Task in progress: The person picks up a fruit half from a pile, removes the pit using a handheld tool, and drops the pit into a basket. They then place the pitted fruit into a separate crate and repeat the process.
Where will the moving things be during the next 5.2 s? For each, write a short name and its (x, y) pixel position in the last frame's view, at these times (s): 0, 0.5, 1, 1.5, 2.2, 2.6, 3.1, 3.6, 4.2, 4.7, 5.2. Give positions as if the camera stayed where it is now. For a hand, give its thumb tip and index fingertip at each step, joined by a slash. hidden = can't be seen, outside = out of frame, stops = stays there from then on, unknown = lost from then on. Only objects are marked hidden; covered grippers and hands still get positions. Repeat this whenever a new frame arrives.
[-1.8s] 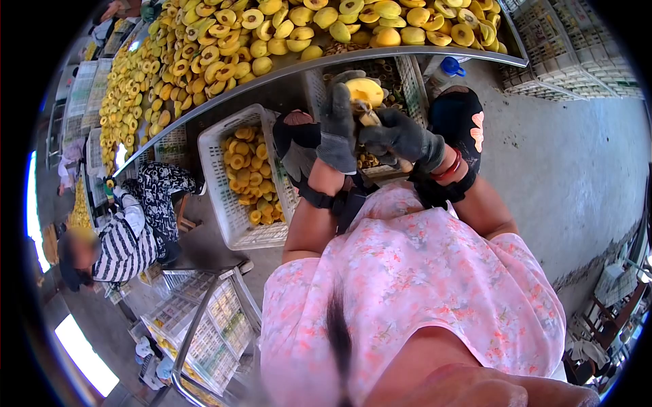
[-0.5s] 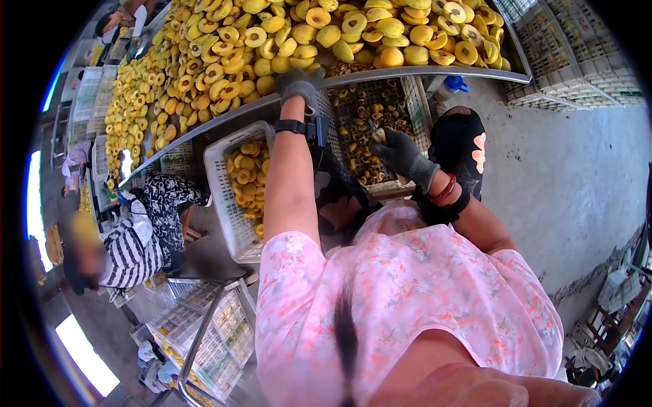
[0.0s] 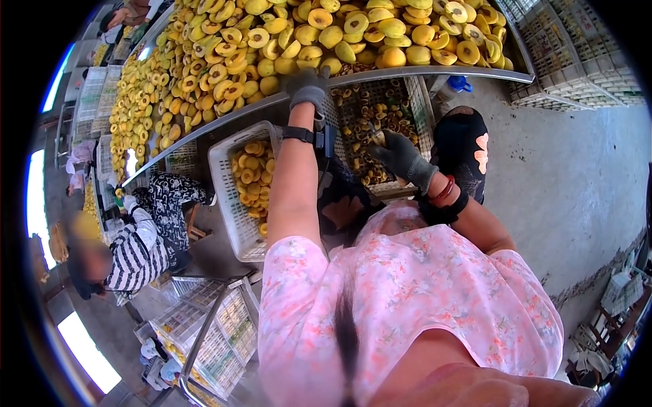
pitting tool: (378, 137) (384, 140) (386, 140) (394, 134) (390, 132) (390, 136) (383, 142) (374, 153) (379, 142) (389, 128) (381, 130)
yellow peach half: (345, 53) (345, 53) (345, 53) (355, 45) (368, 99) (367, 115) (369, 122) (279, 133) hidden hidden hidden
yellow peach half: hidden hidden hidden hidden (350, 63) (350, 63) (350, 63) (350, 63) (347, 57) (336, 72) (358, 134)
left hand: (332, 70)/(309, 75) (340, 64)/(312, 66) (341, 65)/(328, 52) (374, 61)/(364, 45) (363, 98)/(360, 85) (367, 112)/(357, 101) (369, 124)/(366, 108) (263, 131)/(271, 120) (363, 62)/(332, 49) (337, 71)/(335, 59) (355, 123)/(355, 103)
right hand: (372, 150)/(377, 149) (378, 153)/(382, 151) (380, 154)/(383, 151) (385, 146)/(387, 146) (379, 142)/(379, 140) (379, 147)/(375, 143) (376, 158)/(371, 160) (365, 168)/(367, 164) (372, 157)/(380, 157) (380, 140)/(386, 138) (374, 145)/(381, 131)

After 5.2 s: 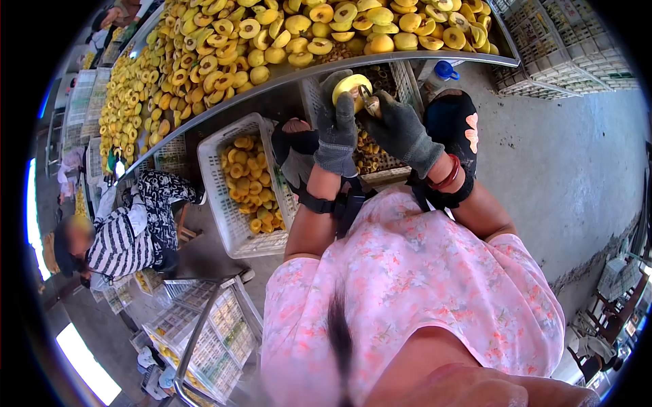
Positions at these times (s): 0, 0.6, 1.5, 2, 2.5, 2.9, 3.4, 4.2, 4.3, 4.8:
pitting tool: (372, 104) (379, 97) (371, 111) (364, 122) (354, 128) (344, 136) (359, 120) (365, 103) (367, 105) (370, 110)
yellow peach half: (351, 91) (353, 91) (350, 93) (354, 102) (344, 106) (270, 114) hidden hidden hidden hidden
yellow peach half: (301, 59) (301, 59) (301, 59) (301, 59) (301, 59) (301, 59) (299, 59) (337, 76) (345, 84) (345, 95)
left hand: (346, 92)/(346, 77) (354, 91)/(345, 74) (345, 98)/(345, 75) (349, 106)/(356, 84) (330, 103)/(345, 89) (254, 114)/(259, 103) (301, 53)/(281, 65) (343, 80)/(332, 61) (349, 89)/(337, 70) (342, 106)/(332, 78)
right hand: (366, 119)/(372, 105) (370, 111)/(373, 105) (360, 122)/(358, 113) (359, 139)/(358, 143) (349, 144)/(348, 148) (338, 149)/(335, 143) (353, 133)/(361, 136) (358, 117)/(366, 102) (359, 118)/(368, 102) (360, 125)/(367, 110)

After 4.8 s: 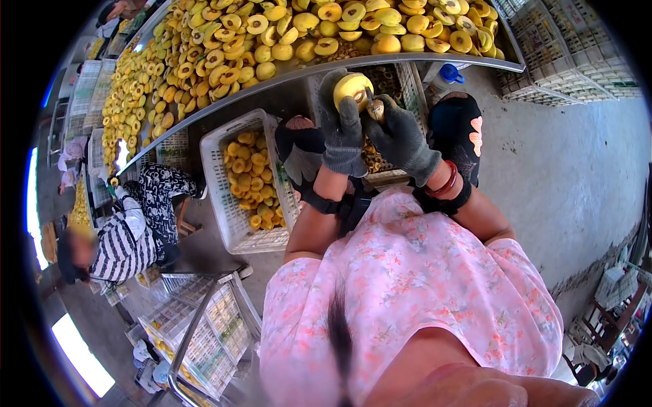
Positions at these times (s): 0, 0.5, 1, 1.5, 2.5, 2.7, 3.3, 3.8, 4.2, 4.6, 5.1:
pitting tool: (376, 108) (369, 114) (371, 119) (368, 130) (370, 115) (371, 114) (377, 108) (384, 98) (386, 106) (380, 98) (375, 101)
yellow peach half: (352, 92) (354, 93) (362, 98) (362, 107) hidden hidden hidden hidden hidden hidden hidden
yellow peach half: (326, 46) (326, 46) (326, 46) (326, 46) (326, 46) (326, 46) (326, 46) (326, 46) (329, 45) (330, 51) (359, 88)
left hand: (349, 102)/(340, 74) (351, 99)/(346, 79) (361, 100)/(356, 84) (360, 108)/(360, 93) (225, 115)/(207, 121) (276, 78)/(269, 79) (323, 57)/(315, 56) (332, 75)/(331, 72) (333, 49)/(318, 34) (336, 49)/(319, 41) (327, 77)/(363, 74)
right hand: (366, 122)/(373, 108) (365, 129)/(367, 113) (365, 138)/(364, 135) (364, 148)/(367, 149) (363, 127)/(363, 128) (363, 123)/(365, 125) (368, 118)/(370, 121) (375, 106)/(375, 105) (377, 113)/(379, 117) (372, 109)/(378, 107) (370, 116)/(375, 106)

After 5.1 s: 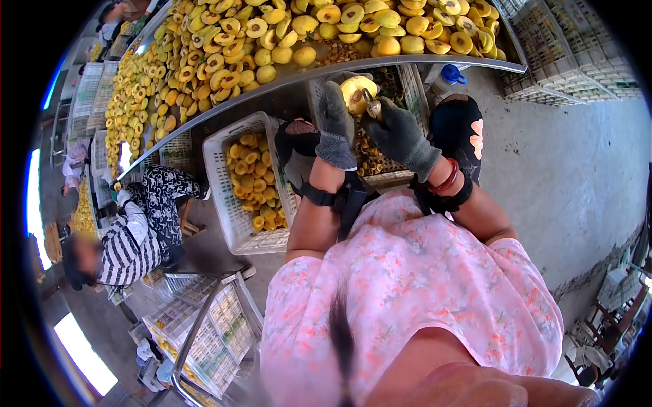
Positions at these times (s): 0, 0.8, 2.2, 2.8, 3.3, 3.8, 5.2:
pitting tool: (373, 107) (369, 127) (366, 124) (370, 117) (367, 105) (364, 124) (374, 112)
yellow peach half: (357, 94) (360, 107) hidden hidden hidden hidden hidden
yellow peach half: (304, 56) (304, 56) (304, 56) (304, 45) (343, 94) (350, 107) hidden
left hand: (324, 83)/(360, 79) (329, 100)/(360, 92) (284, 65)/(273, 56) (304, 41)/(304, 42) (322, 80)/(349, 74) (314, 95)/(358, 85) (298, 44)/(281, 36)
right hand: (368, 121)/(373, 112) (365, 147)/(360, 147) (359, 133)/(363, 135) (364, 130)/(372, 133) (363, 121)/(371, 108) (357, 140)/(352, 134) (366, 119)/(370, 119)

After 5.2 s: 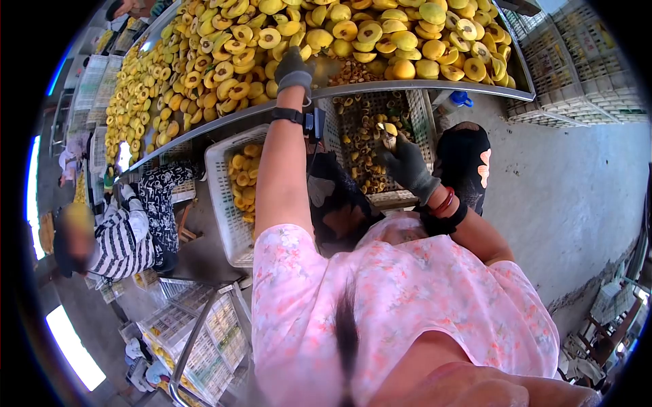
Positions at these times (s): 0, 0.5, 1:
yellow peach half: (302, 52) (344, 83) (367, 133)
left hand: (312, 60)/(295, 49) (350, 98)/(334, 82) (376, 137)/(366, 120)
right hand: (381, 148)/(385, 147) (379, 133)/(378, 139) (385, 143)/(383, 140)

